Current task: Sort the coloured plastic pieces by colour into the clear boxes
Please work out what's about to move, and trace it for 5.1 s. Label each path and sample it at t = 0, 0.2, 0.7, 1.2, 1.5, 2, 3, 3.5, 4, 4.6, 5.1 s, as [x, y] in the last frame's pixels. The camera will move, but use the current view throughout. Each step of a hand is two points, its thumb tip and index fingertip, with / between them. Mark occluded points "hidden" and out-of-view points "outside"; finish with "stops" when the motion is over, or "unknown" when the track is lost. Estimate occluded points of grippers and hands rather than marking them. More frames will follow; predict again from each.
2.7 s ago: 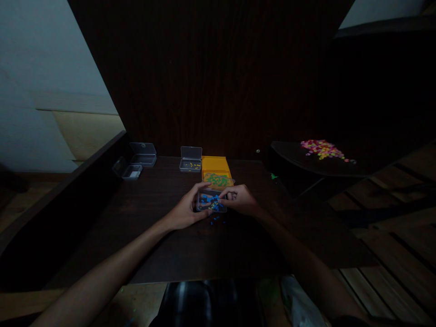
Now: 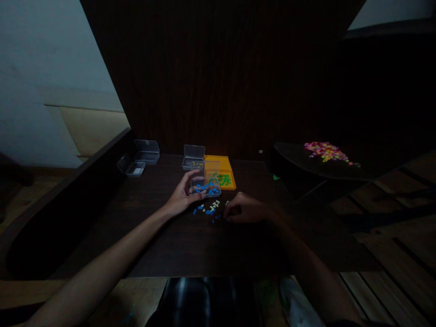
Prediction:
clear hinged plastic box with blue pieces: [206, 185] [206, 184] [206, 185] [208, 186] [208, 187] [211, 190] [213, 193] [207, 186] stops
left hand: [206, 195]/[200, 173] [206, 195]/[199, 173] [205, 195]/[199, 173] [206, 197]/[200, 174] [206, 197]/[201, 174] [210, 204]/[206, 178] [211, 206]/[208, 180] [207, 197]/[201, 175] stops
right hand: [229, 221]/[225, 222] [230, 221]/[225, 223] [229, 223]/[225, 222] [228, 222]/[224, 221] [229, 221]/[225, 222] [225, 196]/[224, 196] [227, 195]/[224, 196] [223, 216]/[219, 217] stops

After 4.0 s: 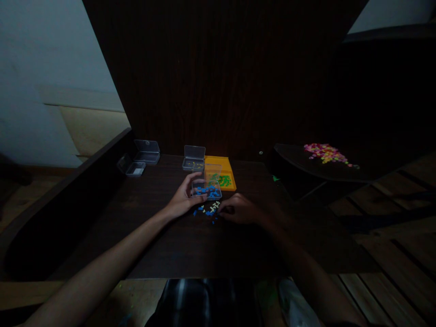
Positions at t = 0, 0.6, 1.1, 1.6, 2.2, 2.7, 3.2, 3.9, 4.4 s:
clear hinged plastic box with blue pieces: [207, 187] [207, 188] [208, 188] [208, 188] [215, 198] [207, 188] stops
left hand: [208, 199]/[202, 176] [208, 199]/[202, 176] [209, 200]/[203, 177] [209, 200]/[204, 177] [214, 211]/[212, 184] [207, 200]/[203, 176] stops
right hand: [222, 216]/[218, 215] [222, 216]/[219, 215] [222, 216]/[220, 216] [226, 204]/[227, 206] [223, 201]/[222, 203] [222, 210]/[223, 211] [223, 219]/[221, 219] stops

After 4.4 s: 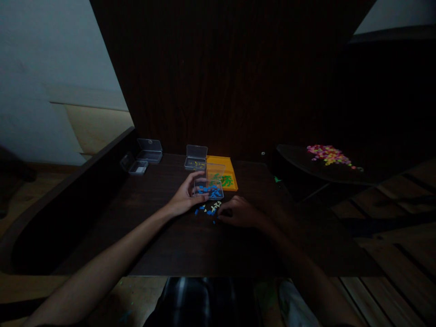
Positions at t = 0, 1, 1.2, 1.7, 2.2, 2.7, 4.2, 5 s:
clear hinged plastic box with blue pieces: [209, 187] [214, 192] [215, 195] [216, 196] [215, 194] [209, 188] [211, 192] [218, 198]
left hand: [209, 198]/[204, 175] [212, 205]/[210, 180] [214, 209]/[212, 182] [215, 210]/[214, 183] [214, 208]/[212, 181] [210, 201]/[206, 176] [212, 204]/[209, 180] [218, 212]/[217, 185]
right hand: [221, 218]/[219, 218] [225, 198]/[224, 199] [223, 198]/[224, 200] [223, 200]/[222, 202] [226, 196]/[223, 197] [216, 228]/[214, 226] [226, 199]/[226, 200] [218, 206]/[216, 205]

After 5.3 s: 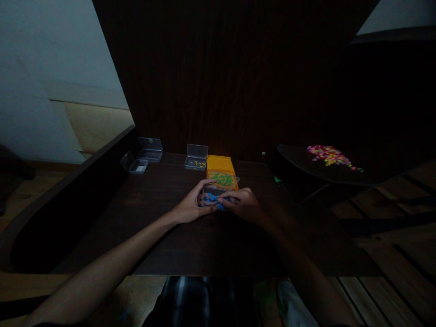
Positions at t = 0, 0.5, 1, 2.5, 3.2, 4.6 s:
clear hinged plastic box with blue pieces: [218, 196] [208, 186] [209, 187] [218, 196] [220, 199] [209, 186]
left hand: [218, 210]/[216, 183] [210, 198]/[205, 174] [210, 198]/[205, 175] [217, 210]/[216, 183] [219, 215]/[219, 186] [210, 198]/[205, 174]
right hand: [220, 200]/[219, 201] [219, 213]/[216, 213] [220, 213]/[217, 209] [223, 197]/[221, 197] [220, 200]/[215, 196] [214, 214]/[213, 214]

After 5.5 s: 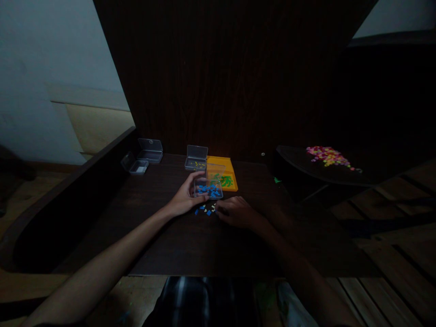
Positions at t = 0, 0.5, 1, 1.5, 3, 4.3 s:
left hand: [210, 198]/[205, 175] [210, 198]/[205, 175] [209, 199]/[206, 175] [210, 198]/[205, 175] [213, 206]/[211, 180] [209, 198]/[204, 174]
right hand: [218, 214]/[217, 212] [220, 217]/[219, 216] [220, 217]/[218, 213] [220, 217]/[218, 213] [217, 199]/[215, 195] [215, 205]/[215, 205]

